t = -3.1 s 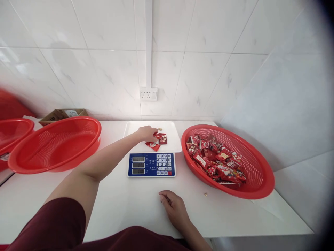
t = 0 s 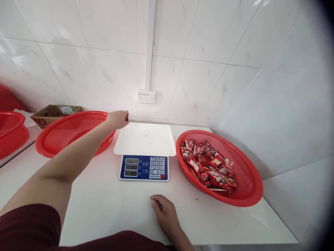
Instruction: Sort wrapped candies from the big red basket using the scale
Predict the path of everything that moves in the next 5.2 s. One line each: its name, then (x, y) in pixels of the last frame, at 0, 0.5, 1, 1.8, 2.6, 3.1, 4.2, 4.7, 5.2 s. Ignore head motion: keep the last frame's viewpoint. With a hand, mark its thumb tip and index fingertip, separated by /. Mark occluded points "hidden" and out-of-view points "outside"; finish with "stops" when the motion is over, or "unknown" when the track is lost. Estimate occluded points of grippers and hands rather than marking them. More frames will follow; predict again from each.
dark red square packet: (127, 117) (88, 144) stops
long red and orange packet: hidden hidden hidden hidden (200, 152) (168, 140) (151, 141) stops
left hand: (128, 122)/(127, 121) (111, 129)/(110, 127) (159, 200)/(162, 202) (158, 203)/(161, 205) stops
right hand: (153, 200)/(149, 200) (154, 203)/(150, 201) (198, 161)/(197, 154) (206, 156)/(207, 149) (203, 150)/(204, 149) (172, 134)/(173, 134) (193, 165)/(192, 156) (189, 160)/(192, 152) unknown

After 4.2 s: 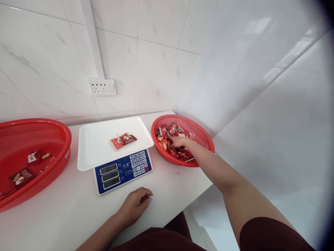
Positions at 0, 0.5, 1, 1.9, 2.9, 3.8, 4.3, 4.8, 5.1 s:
red packet with white logo: hidden hidden hidden (178, 142) (132, 181) (132, 188) (109, 138) (97, 141) (110, 136)
bunch of red candy packets: hidden hidden hidden hidden (134, 211) (138, 214) (153, 204) stops
red candy with round white label: hidden hidden hidden hidden (143, 191) (153, 188) (159, 185) stops
left hand: (150, 198)/(153, 197) (150, 198)/(153, 198) (150, 198)/(153, 198) (150, 198)/(153, 198) (133, 187)/(135, 178) (128, 190)/(134, 185) (112, 137)/(113, 140) (94, 145)/(86, 131) (114, 135)/(106, 125)

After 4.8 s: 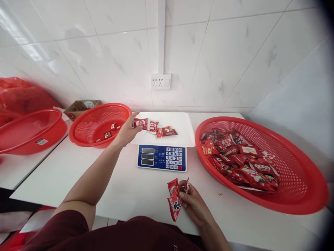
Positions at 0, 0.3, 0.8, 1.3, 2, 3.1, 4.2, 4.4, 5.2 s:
red packet with white logo: (145, 125) (155, 123) (150, 126) stops
bunch of red candy packets: (175, 199) (174, 198) (170, 198) (166, 190) (161, 189) stops
red candy with round white label: (186, 186) (186, 186) (187, 187) (184, 188) (174, 160) (162, 193) stops
left hand: (142, 126)/(139, 114) (157, 122)/(153, 113) (162, 176)/(165, 163) (171, 194)/(177, 184) (165, 185)/(170, 186) (168, 186)/(170, 183) stops
right hand: (178, 192)/(179, 186) (178, 192)/(179, 186) (176, 190)/(179, 188) (172, 189)/(176, 185) (171, 166)/(173, 160) unknown

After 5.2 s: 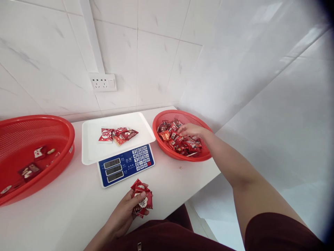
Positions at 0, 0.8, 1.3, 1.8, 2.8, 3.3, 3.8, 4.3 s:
bunch of red candy packets: (142, 198) (143, 200) (141, 198) (145, 198) (138, 191) (142, 191) (148, 194) (150, 195)
red candy with round white label: (142, 201) (144, 204) (143, 202) (145, 202) (140, 193) hidden hidden hidden
small orange candy packet: hidden (125, 129) (111, 146) stops
left hand: (147, 190)/(147, 186) (146, 194)/(147, 189) (146, 193)/(147, 188) (149, 193)/(150, 190) (141, 189)/(140, 181) (147, 193)/(148, 182) (147, 194)/(150, 179) (127, 143)/(131, 137)
right hand: (180, 136)/(178, 134) (124, 131)/(121, 129) (139, 151)/(134, 144) (149, 183)/(148, 187) (148, 176)/(137, 179) (144, 178)/(136, 184) (147, 179)/(140, 190) (149, 179)/(145, 188)

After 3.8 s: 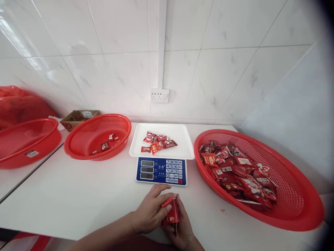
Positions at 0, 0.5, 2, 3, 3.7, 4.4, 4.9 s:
small orange candy packet: (156, 148) (156, 148) (156, 148) (156, 148) (156, 148) (145, 144) (152, 147)
small dark red candy: (146, 149) (146, 149) (146, 149) (146, 149) (139, 150) (143, 145) (146, 141)
left hand: (169, 209)/(176, 196) (164, 150)/(169, 145) (156, 148)/(161, 146) (158, 142)/(158, 132) (138, 152)/(143, 149) (144, 148)/(151, 139) (149, 145)/(153, 139)

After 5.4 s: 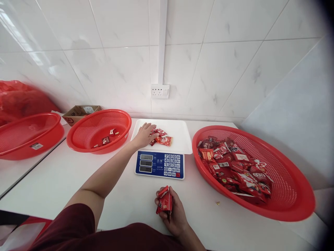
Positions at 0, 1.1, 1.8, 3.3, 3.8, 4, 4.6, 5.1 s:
bunch of red candy packets: (165, 202) (165, 201) (165, 202) (167, 207) (166, 208) (166, 208) (166, 205) (166, 205)
red plastic mesh basket: (99, 131) (99, 131) (99, 131) (99, 131) (99, 131) (99, 131) (99, 131) (88, 141)
left hand: (158, 134)/(158, 127) (153, 138)/(153, 138) (167, 197)/(174, 188) (168, 198)/(165, 196) (166, 192)/(162, 192) (164, 194)/(165, 196) (111, 138)/(119, 142) (108, 144)/(120, 143)

